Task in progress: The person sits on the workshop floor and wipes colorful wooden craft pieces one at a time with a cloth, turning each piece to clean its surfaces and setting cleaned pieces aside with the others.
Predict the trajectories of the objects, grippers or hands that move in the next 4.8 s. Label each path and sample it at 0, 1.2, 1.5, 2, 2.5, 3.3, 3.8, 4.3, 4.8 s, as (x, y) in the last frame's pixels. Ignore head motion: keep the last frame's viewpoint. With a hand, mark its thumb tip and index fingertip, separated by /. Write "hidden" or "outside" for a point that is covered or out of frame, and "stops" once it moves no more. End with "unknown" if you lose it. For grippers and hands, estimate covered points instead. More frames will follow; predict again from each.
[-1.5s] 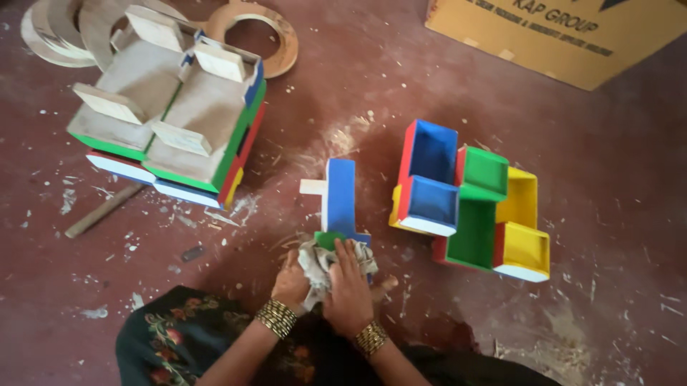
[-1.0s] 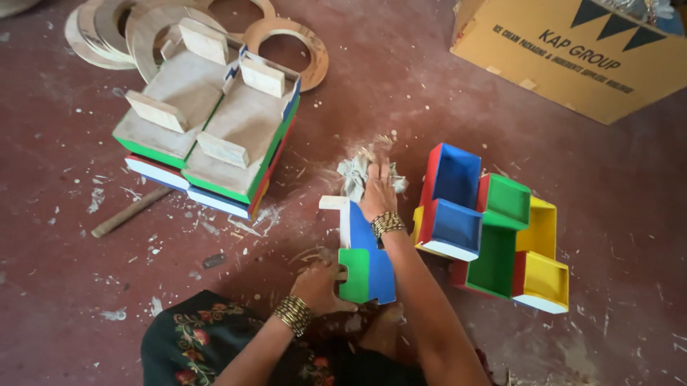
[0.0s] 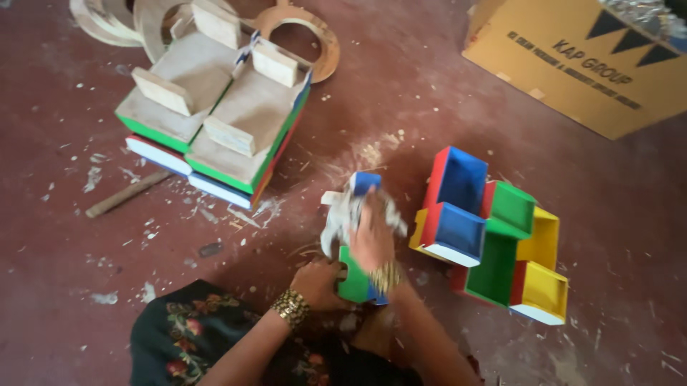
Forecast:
multicolored wooden toy truck with red top: (362, 244) (364, 229) (366, 227) (368, 239) (356, 243) (381, 236) (388, 228) (355, 231) (354, 215)
off-white wiping cloth: (354, 218) (371, 250) (377, 251) (400, 261) (395, 244) (410, 273) (388, 280) (382, 276) (345, 244)
left hand: (352, 309)/(347, 276) (331, 219)/(313, 197) (341, 214)/(329, 192) (327, 203)/(326, 193) (326, 207)/(325, 195) (344, 227)/(343, 208) (349, 229)/(345, 194) (342, 216)/(330, 180) (340, 213)/(335, 186)
right hand: (348, 228)/(373, 193) (385, 264)/(393, 250) (386, 267)/(399, 251) (409, 274)/(410, 258) (397, 259)/(392, 258) (414, 277)/(418, 258) (385, 278)/(404, 260) (380, 282)/(398, 255) (339, 266)/(360, 226)

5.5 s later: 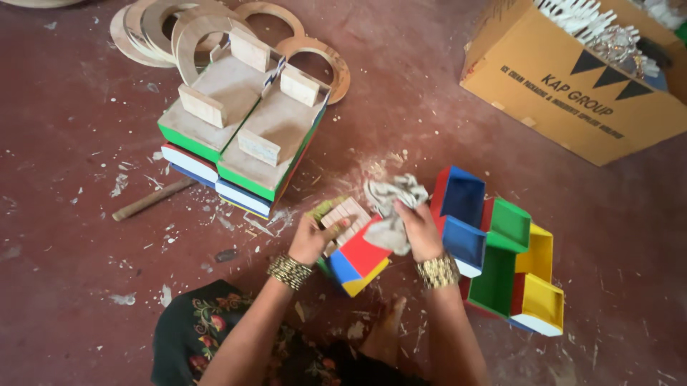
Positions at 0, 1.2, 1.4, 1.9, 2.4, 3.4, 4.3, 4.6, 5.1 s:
multicolored wooden toy truck with red top: (356, 252) (309, 263) (313, 257) (334, 247) (325, 233) (348, 231) (356, 223) (355, 247) (365, 259)
off-white wiping cloth: (392, 209) (367, 261) (368, 259) (377, 258) (367, 264) (379, 286) (395, 273) (397, 266) (369, 210)
left hand: (347, 224)/(348, 202) (296, 215)/(301, 220) (299, 210)/(304, 220) (282, 216)/(306, 204) (323, 231)/(288, 201) (340, 209)/(336, 190) (336, 233)/(334, 210) (336, 267)/(336, 240) (349, 275)/(352, 252)
right hand: (399, 204)/(392, 192) (359, 270)/(360, 251) (359, 260)/(356, 243) (363, 258)/(359, 242) (357, 260)/(350, 248) (374, 292)/(374, 280) (393, 284)/(396, 272) (401, 278)/(408, 265) (373, 220)/(371, 206)

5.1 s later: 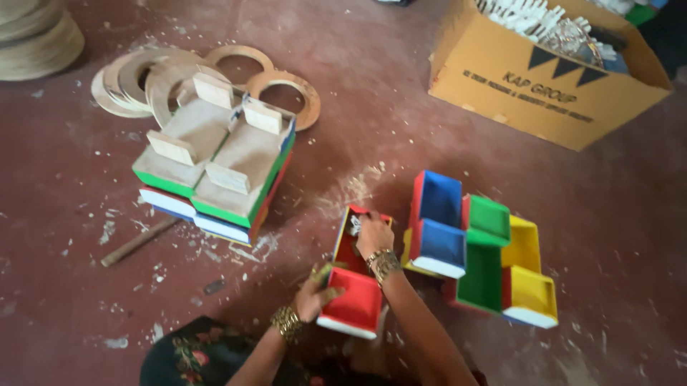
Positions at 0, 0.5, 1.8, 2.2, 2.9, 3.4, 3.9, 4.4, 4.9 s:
multicolored wooden toy truck with red top: (356, 272) (359, 275) (361, 282) (360, 279) (351, 271) (326, 251) (326, 254) (323, 254) (320, 248)
off-white wiping cloth: (356, 224) hidden (362, 226) (354, 256) (359, 250) (346, 271) (354, 228) (348, 288) (346, 341)
left hand: (342, 291)/(344, 268) (346, 292)/(346, 277) (348, 297)/(347, 279) (345, 294)/(346, 267) (330, 280)/(331, 252) (294, 256)/(299, 247) (289, 261)/(295, 252) (291, 259)/(294, 253) (288, 252)/(292, 245)
right hand: (362, 234)/(359, 219) (359, 264)/(347, 256) (369, 245)/(360, 231) (356, 267)/(345, 258) (370, 249)/(360, 238) (321, 315)/(324, 301) (358, 217)/(362, 219) (329, 312)/(335, 303) (346, 336)/(336, 328)

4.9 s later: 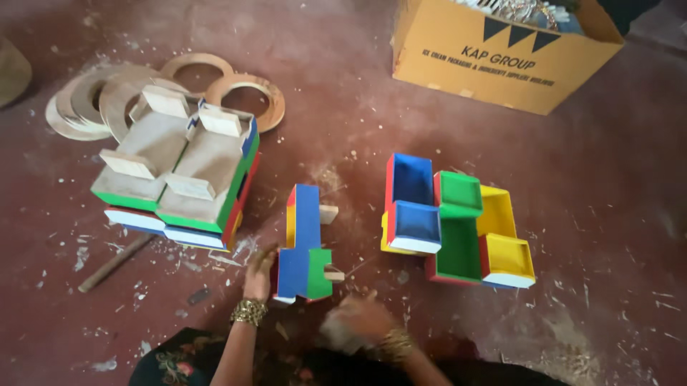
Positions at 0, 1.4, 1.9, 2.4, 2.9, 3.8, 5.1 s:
multicolored wooden toy truck with red top: (304, 244) (310, 272) (314, 270) (314, 260) (312, 265) (327, 243) (303, 266)
off-white wiping cloth: (339, 330) (315, 248) (299, 250) (301, 254) (310, 229) (374, 187) (328, 260)
left hand: (272, 252)/(275, 245) (266, 261)/(271, 265) (270, 261)/(273, 273) (263, 262)/(271, 274) (272, 262)/(270, 270) (289, 257)/(285, 258) (297, 263)/(308, 284)
right hand: (338, 326)/(328, 319) (333, 250)/(336, 231) (326, 259)/(321, 246) (316, 279)/(312, 266) (336, 244)/(333, 226) (375, 201)/(382, 200) (326, 299)/(331, 290)

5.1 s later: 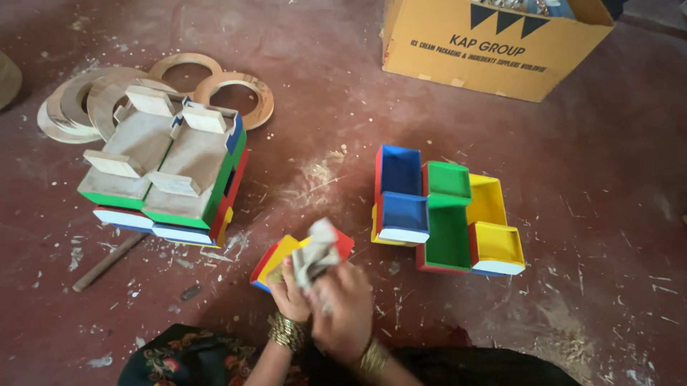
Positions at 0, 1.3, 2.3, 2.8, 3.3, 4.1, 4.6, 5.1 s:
multicolored wooden toy truck with red top: (295, 261) (320, 269) (316, 280) (314, 270) (329, 258) (314, 265) (308, 271) (306, 274)
off-white wiping cloth: (316, 253) (346, 265) (345, 269) (339, 272) (354, 272) (353, 276) (341, 252) (338, 237)
left hand: (289, 258)/(300, 278) (313, 269)/(293, 274) (295, 284)/(290, 287) (303, 258)/(294, 268) (316, 237)/(292, 225) (293, 247)/(293, 248) (294, 257)/(293, 261) (284, 255)/(282, 261)
right hand: (314, 292)/(319, 282) (350, 265)/(349, 269) (349, 253)/(352, 255) (346, 249)/(349, 254) (362, 254)/(370, 251) (364, 257)/(369, 262) (346, 243)/(346, 235) (329, 263)/(329, 240)

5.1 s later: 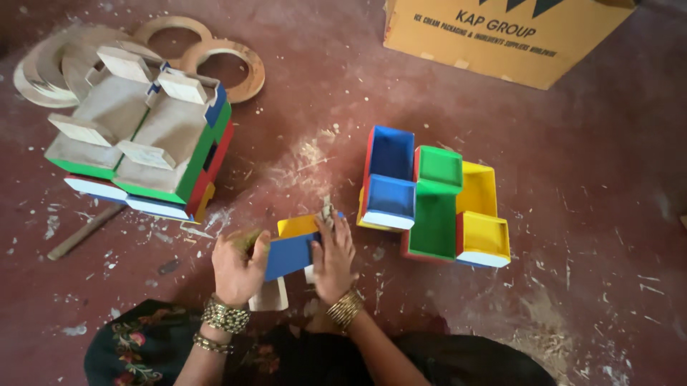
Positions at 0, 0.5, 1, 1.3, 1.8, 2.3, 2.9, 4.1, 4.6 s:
multicolored wooden toy truck with red top: (288, 253) (282, 244) (277, 248) (291, 246) (299, 240) (298, 240) (299, 244) (285, 249) (292, 247)
off-white wiping cloth: (325, 218) (333, 217) (313, 213) (329, 215) (350, 230) (338, 221) (353, 234) (310, 220) (353, 227)
left hand: (266, 233)/(264, 239) (239, 232)/(241, 248) (246, 231)/(245, 235) (261, 229)/(262, 236) (275, 213)/(274, 217) (270, 220)/(268, 228) (268, 226)/(264, 234) (252, 235)/(251, 237) (251, 234)/(252, 238)
right hand: (315, 244)/(316, 220) (337, 244)/(330, 221) (312, 240)/(315, 215) (334, 225)/(334, 206) (350, 236)/(357, 237) (339, 237)/(341, 227) (356, 242)/(357, 235) (327, 231)/(330, 212) (355, 231)/(361, 222)

